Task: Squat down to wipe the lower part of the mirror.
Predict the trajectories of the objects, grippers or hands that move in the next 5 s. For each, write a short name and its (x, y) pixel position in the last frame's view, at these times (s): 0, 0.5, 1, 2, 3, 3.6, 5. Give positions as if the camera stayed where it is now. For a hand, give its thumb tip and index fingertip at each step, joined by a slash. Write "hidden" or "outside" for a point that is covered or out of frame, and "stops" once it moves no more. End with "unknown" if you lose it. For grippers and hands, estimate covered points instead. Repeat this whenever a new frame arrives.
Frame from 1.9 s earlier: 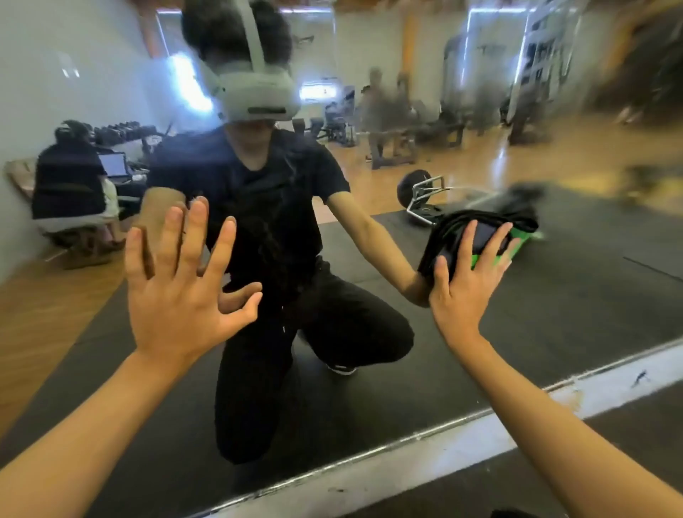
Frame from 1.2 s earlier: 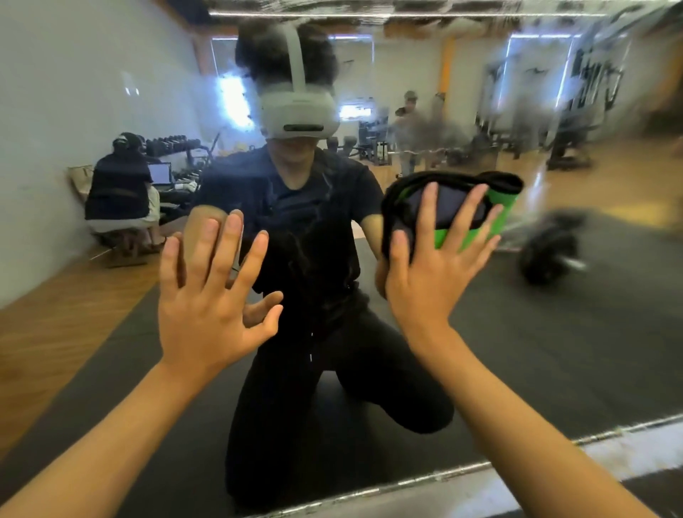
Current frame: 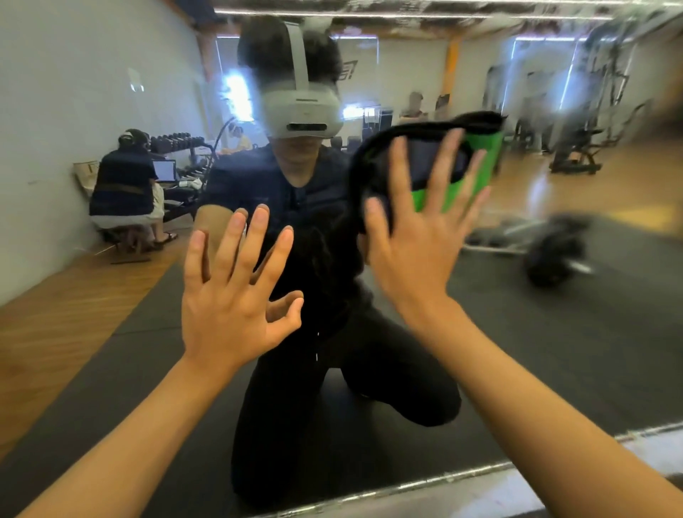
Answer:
green and gray cleaning cloth: (427, 171) (437, 138) (570, 182) (416, 280) (396, 259) (368, 235) (492, 164)
right hand: (375, 192)/(402, 142) (386, 170)/(414, 112) (527, 194)/(563, 151) (394, 314)/(387, 279) (368, 295)/(365, 257) (348, 278)/(338, 235) (464, 204)/(476, 149)

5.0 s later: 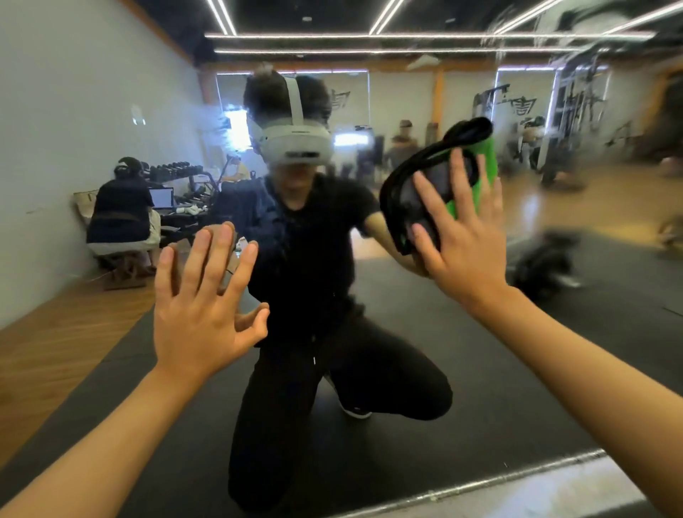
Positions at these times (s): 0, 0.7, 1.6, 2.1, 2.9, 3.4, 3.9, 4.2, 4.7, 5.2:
green and gray cleaning cloth: (438, 182) (433, 167) (344, 280) (338, 280) (327, 282) (180, 341) (162, 355) (276, 273) (286, 238) (244, 221)
left hand: (258, 295)/(241, 238) (259, 296)/(243, 238) (259, 294)/(239, 238) (200, 321)/(179, 252) (50, 346)/outside (53, 345)/outside (52, 346)/outside stops
right hand: (417, 218)/(422, 169) (405, 203)/(416, 151) (307, 310)/(318, 269) (293, 298)/(318, 260) (297, 293)/(330, 264) (163, 378)/(144, 342) (134, 391)/(124, 354) (244, 279)/(284, 250) (257, 248)/(291, 209) (215, 239)/(239, 192)

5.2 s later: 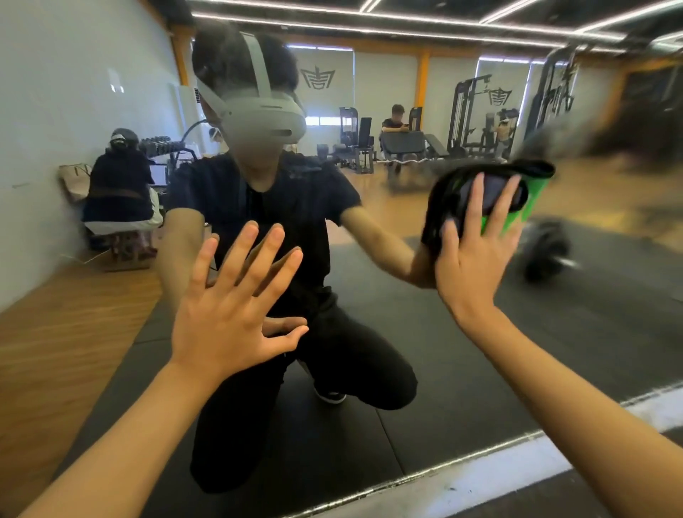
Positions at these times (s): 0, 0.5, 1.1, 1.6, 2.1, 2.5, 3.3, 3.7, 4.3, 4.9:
green and gray cleaning cloth: (488, 201) (505, 184) (497, 153) (474, 264) (480, 291) (444, 311) (408, 309) (433, 301) (331, 319) (317, 321)
left hand: (300, 310)/(285, 240) (300, 310)/(286, 240) (300, 310)/(287, 241) (299, 311)/(284, 242) (298, 308)/(282, 241) (296, 305)/(281, 242) (298, 309)/(282, 242) (298, 307)/(281, 241) (279, 306)/(269, 245) (51, 376)/outside
right hand: (451, 216)/(479, 175) (468, 204)/(495, 157) (452, 166)/(489, 123) (441, 272)/(473, 242) (449, 301)/(475, 271) (414, 332)/(429, 299) (356, 326)/(388, 290) (381, 312)/(416, 281) (289, 356)/(309, 311) (280, 333)/(310, 300)

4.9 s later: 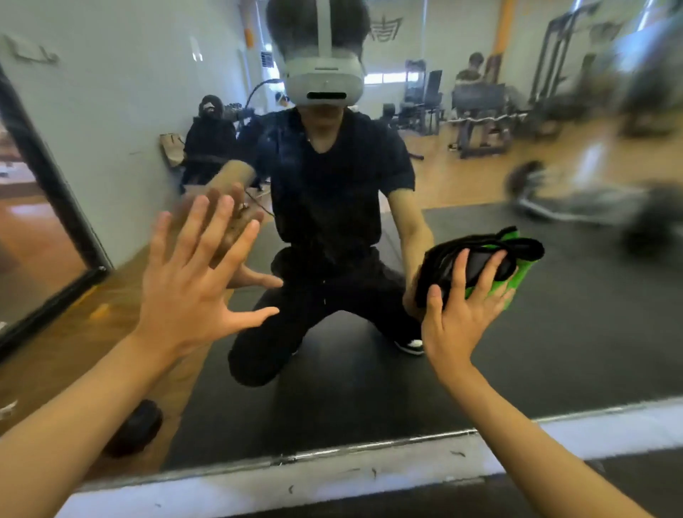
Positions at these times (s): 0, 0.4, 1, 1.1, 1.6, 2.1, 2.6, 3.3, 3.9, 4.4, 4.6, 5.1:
green and gray cleaning cloth: (478, 267) (474, 266) (368, 291) (351, 306) (364, 258) (347, 193) (301, 126) (376, 225) (441, 262) (415, 294) (444, 256) (435, 252)
left hand: (276, 294)/(245, 210) (271, 279)/(250, 204) (276, 276)/(247, 205) (277, 276)/(247, 204) (278, 277)/(249, 205) (277, 275)/(250, 204) (277, 276)/(250, 206) (276, 275)/(225, 195) (276, 275)/(223, 194) (275, 270)/(219, 193) stops
right hand: (443, 276)/(467, 249) (452, 279)/(472, 246) (331, 304)/(352, 274) (318, 338)/(321, 305) (325, 293)/(336, 252) (310, 235)/(318, 187) (273, 179)/(276, 124) (366, 262)/(348, 221) (414, 288)/(423, 244) (399, 325)/(394, 292) (404, 264)/(443, 236) (393, 259)/(430, 231)

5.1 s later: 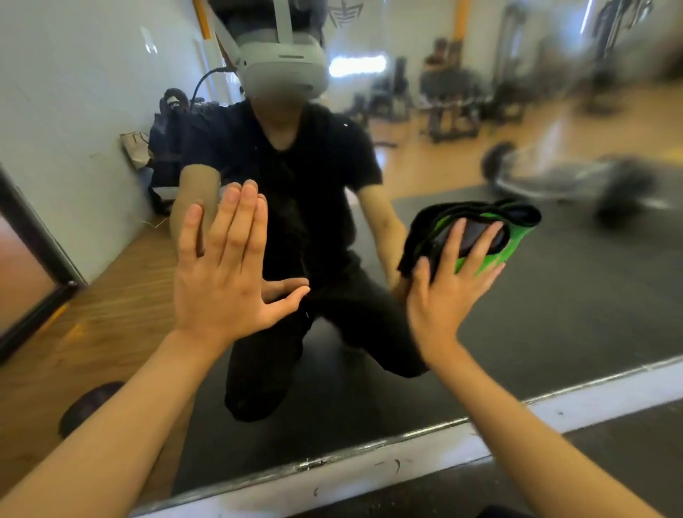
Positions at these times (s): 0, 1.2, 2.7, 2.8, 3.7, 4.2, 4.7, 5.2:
green and gray cleaning cloth: (467, 237) (338, 293) (230, 350) (246, 356) (194, 232) (137, 151) (207, 155) (177, 211)
left hand: (301, 268)/(244, 192) (284, 268)/(248, 196) (112, 321)/(76, 260) (109, 321)/(77, 260) (101, 311)/(61, 253) stops
right hand: (423, 249)/(460, 216) (285, 320)/(310, 279) (194, 383)/(195, 343) (228, 390)/(212, 358) (164, 277)/(159, 225) (109, 210)/(104, 141) (159, 184)/(187, 124) (137, 248)/(155, 195)

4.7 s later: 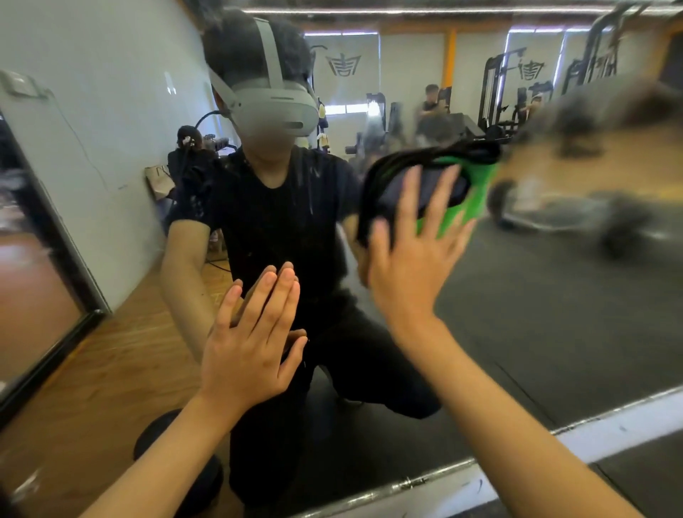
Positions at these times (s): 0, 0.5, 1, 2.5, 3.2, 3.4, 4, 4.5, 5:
green and gray cleaning cloth: (429, 192) (387, 236) (385, 252) (305, 228) (373, 181) (198, 154) (206, 189) (202, 195) (204, 189)
left hand: (297, 325)/(285, 273) (298, 325)/(286, 271) (168, 311)/(141, 226) (126, 285)/(106, 201) (127, 286)/(97, 197) (126, 286)/(101, 199) (129, 288)/(111, 207) (127, 283)/(102, 206) (128, 284)/(104, 203)
right hand: (378, 215)/(412, 169) (346, 267)/(366, 223) (347, 280)/(365, 234) (284, 274)/(276, 220) (331, 214)/(358, 156) (163, 208)/(163, 140) (167, 239)/(169, 179) (166, 244)/(167, 181) (162, 238)/(165, 178)

